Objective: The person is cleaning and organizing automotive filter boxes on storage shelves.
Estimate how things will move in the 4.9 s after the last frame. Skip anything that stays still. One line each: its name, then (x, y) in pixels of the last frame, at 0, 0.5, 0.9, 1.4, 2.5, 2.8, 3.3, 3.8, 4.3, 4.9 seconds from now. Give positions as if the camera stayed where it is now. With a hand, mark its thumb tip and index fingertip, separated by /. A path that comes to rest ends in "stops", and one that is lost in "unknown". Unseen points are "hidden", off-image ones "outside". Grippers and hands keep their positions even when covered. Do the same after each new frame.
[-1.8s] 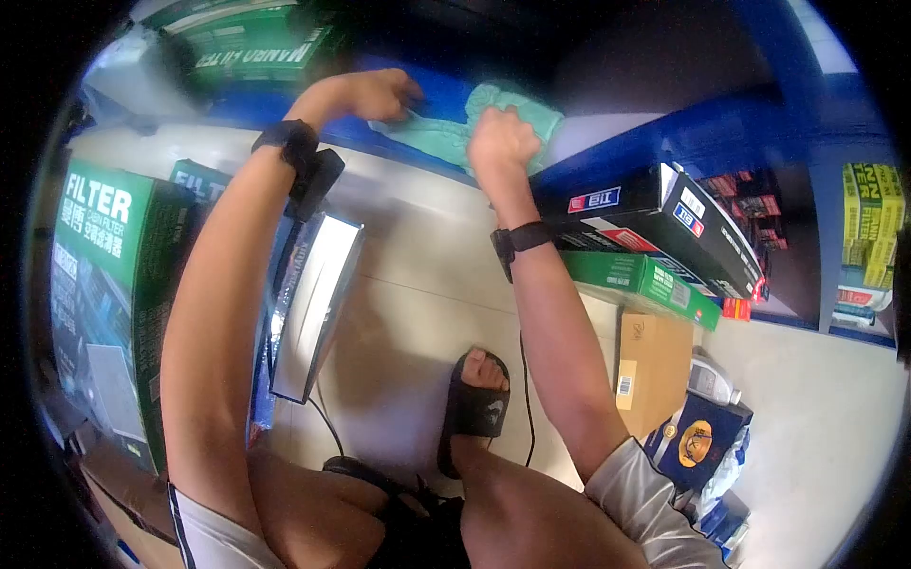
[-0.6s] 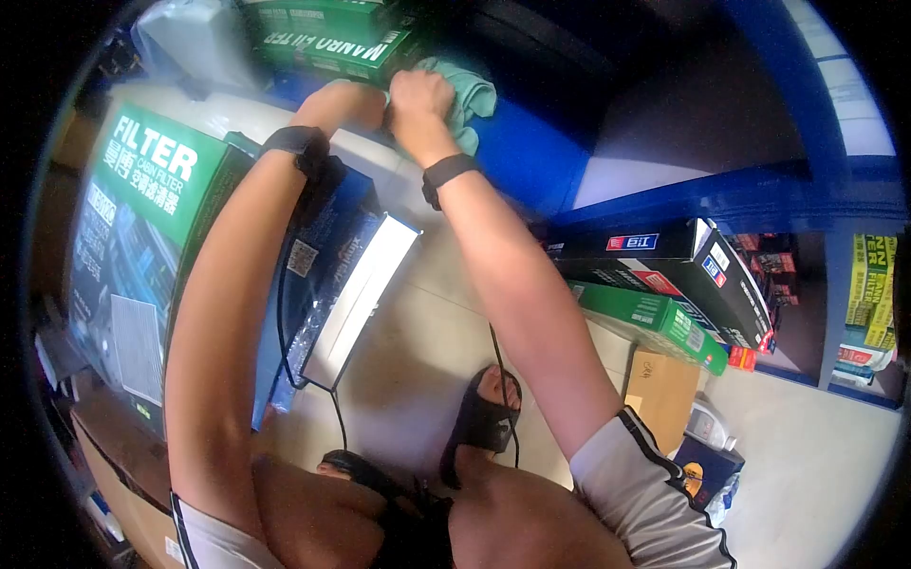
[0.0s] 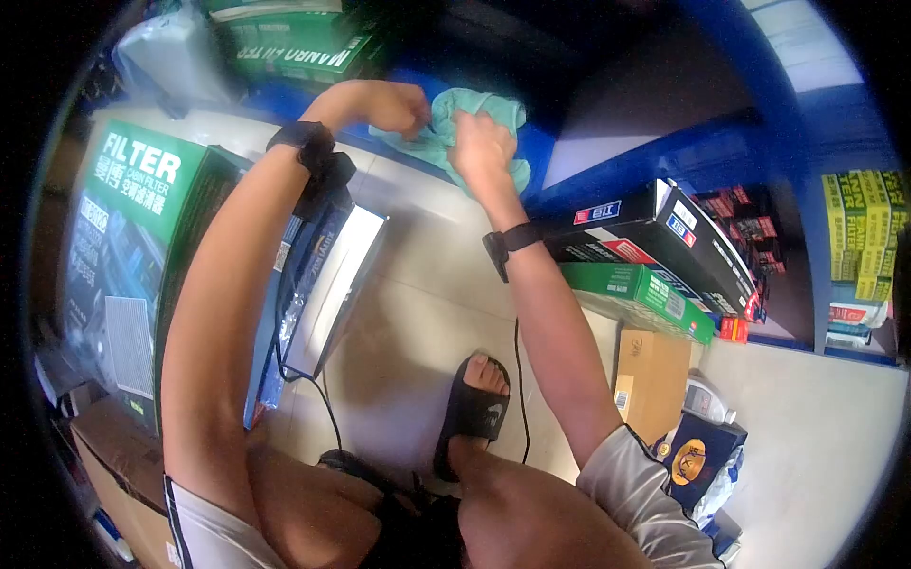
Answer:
teal cleaning cloth: (458, 128) (490, 197) (507, 267) (508, 319) (513, 313) stops
large black and blue air filter box: (652, 242) (652, 242) (652, 242) (652, 242) (674, 257) (672, 256) (642, 220) (605, 185) (533, 155) (462, 127)
left hand: (406, 135)/(421, 121) (460, 182)/(496, 126) (482, 280)/(491, 244) (524, 316)/(526, 282) (622, 251)/(622, 205) (619, 247)/(620, 204) (576, 196)/(567, 142) (478, 103)/(468, 41) (395, 78)/(376, 33) (318, 66)/(307, 44)
right hand: (461, 133)/(459, 122) (521, 198)/(531, 153) (538, 299)/(531, 267) (523, 337)/(526, 310) (674, 327)/(715, 317) (679, 328)/(725, 316) (701, 296)/(714, 285) (712, 278)/(733, 261) (635, 235)/(665, 214) (588, 231)/(620, 183)

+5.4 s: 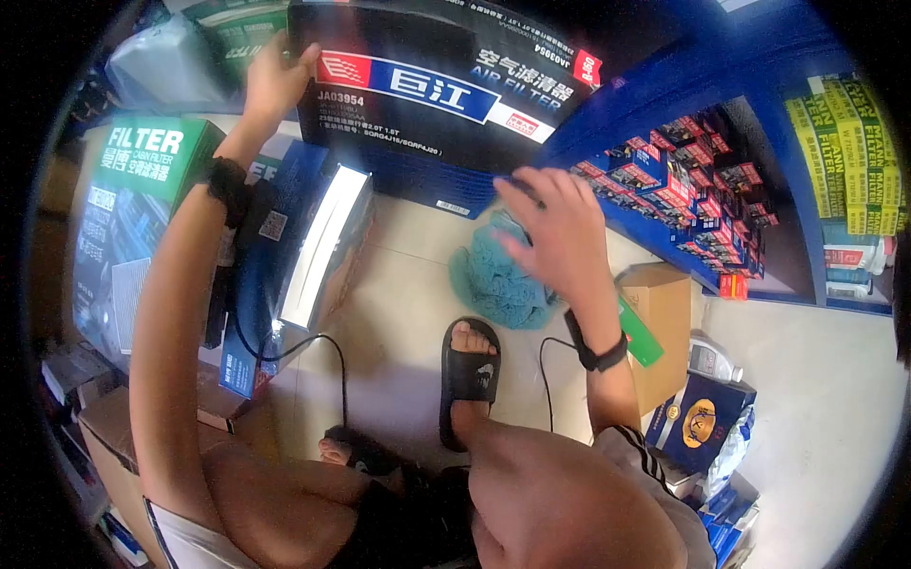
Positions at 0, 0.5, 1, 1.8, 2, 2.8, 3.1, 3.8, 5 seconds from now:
green Manbo cabin filter box: (626, 320) (605, 265) (610, 225) (597, 211) (597, 210) (622, 207) stops
left hand: (315, 41)/(286, 27) (318, 39)/(296, 30) (320, 37)/(295, 28) (323, 53)/(302, 47) (326, 63)/(305, 52) (323, 88)/(306, 89) (326, 75)/(304, 77) (325, 72)/(316, 54) (327, 81)/(316, 60)
right hand: (512, 232)/(504, 182) (610, 269)/(610, 227) (628, 216)/(621, 166) (613, 210)/(614, 156) (608, 203)/(608, 156) (491, 184)/(513, 169) (508, 165)/(514, 159) (513, 166)/(522, 166) (460, 217)/(501, 169)

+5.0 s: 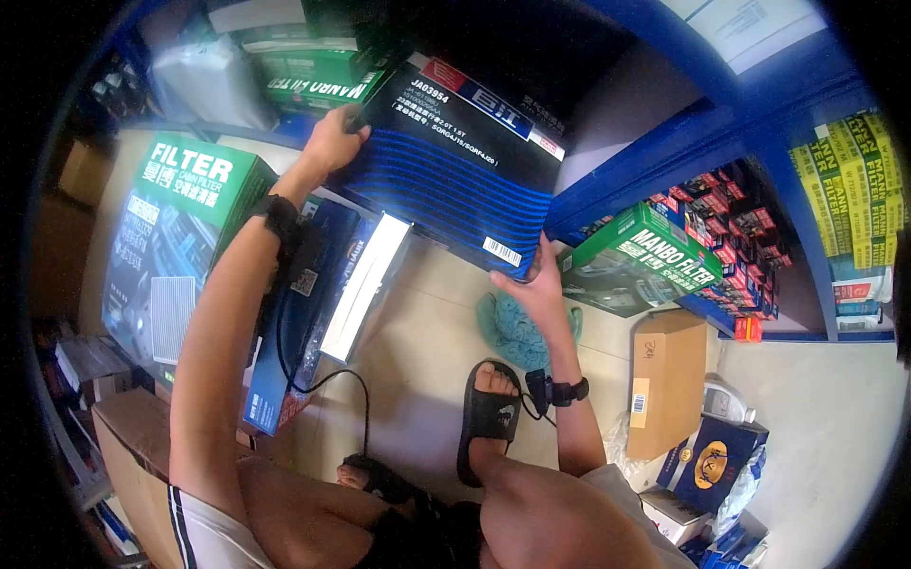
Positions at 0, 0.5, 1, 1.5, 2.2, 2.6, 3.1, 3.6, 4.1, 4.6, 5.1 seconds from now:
large black and blue air filter box: (463, 156) (466, 149) (469, 135) (470, 136) (489, 125) (491, 129) (483, 133) stops
left hand: (369, 125)/(358, 103) (381, 105)/(356, 105) (357, 99)/(341, 108) (367, 102)/(355, 118) (366, 111)/(367, 127) (374, 126)/(373, 137) (369, 127)/(368, 133) (382, 132)/(365, 129) (390, 154)/(371, 119) (381, 153)/(366, 124) (388, 127)/(365, 125)
right hand: (491, 267)/(530, 221) (501, 251)/(552, 222) (515, 224)/(550, 227) (540, 211)/(550, 211) (573, 180)/(594, 178) (568, 174)/(589, 178) (554, 192)/(562, 203) (538, 203)/(550, 224) (533, 206)/(542, 223) (535, 210)/(544, 225) (545, 201)/(538, 232)

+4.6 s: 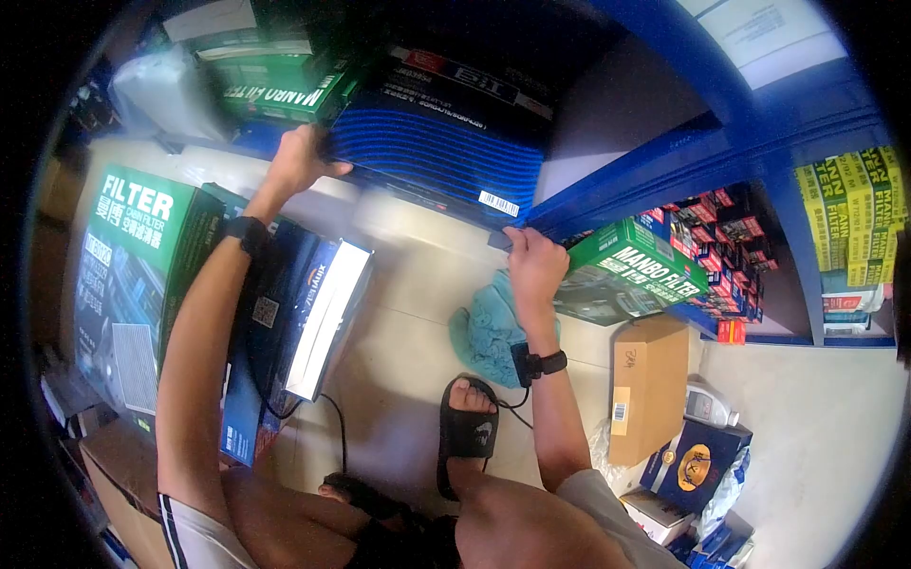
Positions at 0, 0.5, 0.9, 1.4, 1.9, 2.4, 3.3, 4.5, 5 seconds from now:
teal cleaning cloth: (498, 327) (498, 327) (498, 327) (498, 327) (498, 327) (498, 327) (498, 327) (589, 278) (536, 230)
large black and blue air filter box: (444, 137) (446, 136) (443, 134) (441, 126) (477, 126) (558, 153) (592, 164) (594, 166) (609, 164)
left hand: (342, 164)/(327, 131) (349, 135)/(327, 132) (347, 102)/(336, 110) (335, 112)/(341, 116) (446, 74)/(415, 60) (526, 177)/(543, 101) (545, 202)/(542, 143) (534, 103)/(556, 133) (530, 91)/(561, 134)
right hand: (510, 222)/(519, 238) (520, 214)/(512, 246) (520, 215)/(505, 250) (485, 233)/(523, 211) (491, 222)/(519, 208) (472, 222)/(485, 237) (507, 232)/(523, 253) (588, 314)/(598, 284) (532, 255)/(529, 237)

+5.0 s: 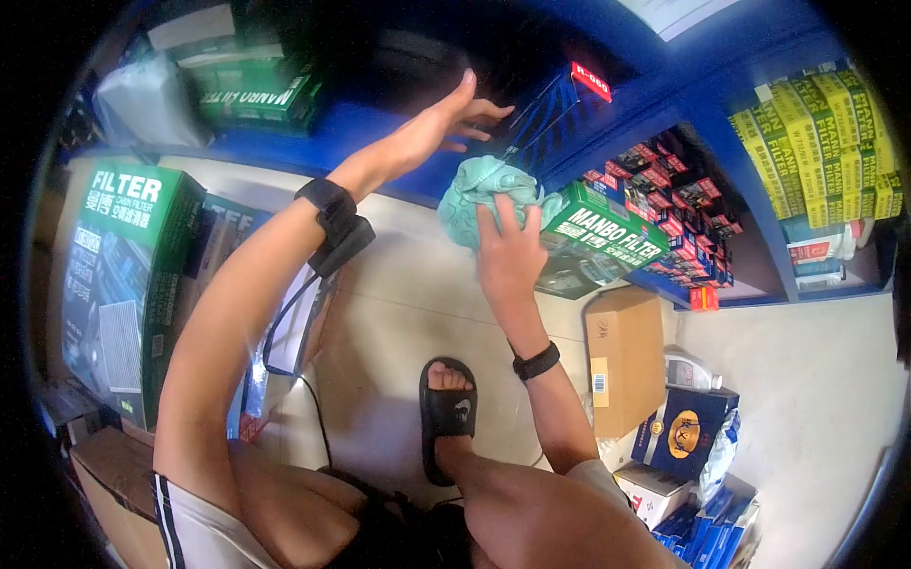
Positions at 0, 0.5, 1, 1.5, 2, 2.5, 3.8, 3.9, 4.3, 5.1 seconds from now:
teal cleaning cloth: (491, 199) (481, 223) (472, 241) (463, 287) (463, 302) stops
green Manbo cabin filter box: (595, 239) (595, 239) (595, 239) (595, 239) (595, 239) (596, 243) (591, 246) (588, 237) (529, 195) (483, 141)
left hand: (472, 70)/(507, 109) (470, 71)/(506, 109) (463, 72)/(507, 109) (487, 93)/(490, 111) (559, 219)/(539, 226) (554, 243)/(541, 207) (508, 235)/(513, 192) (498, 224)/(501, 180) (409, 158)/(407, 116) (455, 153)/(442, 122)
right hand: (490, 222)/(485, 205) (481, 241)/(475, 218) (477, 253)/(468, 229) (476, 302)/(461, 271) (510, 311)/(511, 278) (626, 275)/(651, 265) (629, 294)/(647, 279) (625, 294)/(647, 276) (565, 288)/(614, 252) (454, 181)/(501, 186)

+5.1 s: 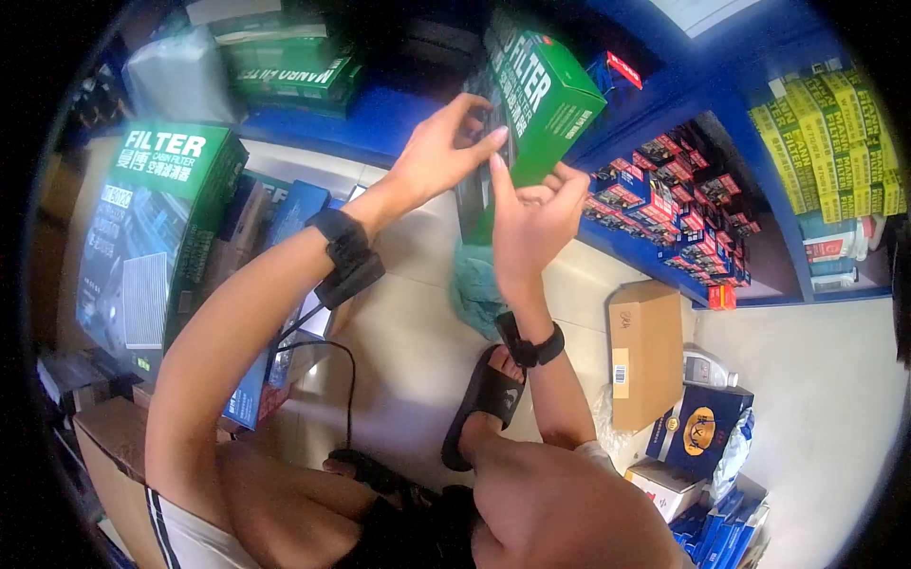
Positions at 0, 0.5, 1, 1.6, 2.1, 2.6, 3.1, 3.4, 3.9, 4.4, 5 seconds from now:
green Manbo cabin filter box: (527, 121) (523, 107) (527, 105) (516, 105) stops
blue, white and red filter box: (327, 292) (327, 292) (327, 292) (327, 292) (327, 292) (363, 225) (397, 182) (383, 149) (399, 116) (382, 145) (428, 105)
left hand: (498, 132)/(485, 104) (490, 140)/(497, 88) (496, 128)/(505, 85) (470, 141)/(455, 102) (398, 244)/(376, 180) (364, 253)/(344, 219) (386, 200)/(355, 166) (378, 164)/(340, 135) (380, 141)/(340, 126) (351, 145)/(315, 149) (409, 168)/(363, 124)
right hand: (499, 156)/(542, 163) (513, 138)/(529, 133) (521, 159)/(530, 141) (495, 189)/(501, 157) (405, 236)/(390, 183) (392, 237)/(381, 183) (435, 228)/(445, 182) (424, 226)/(441, 173) (407, 211)/(436, 155) (425, 197)/(455, 169) (436, 177)/(477, 128)

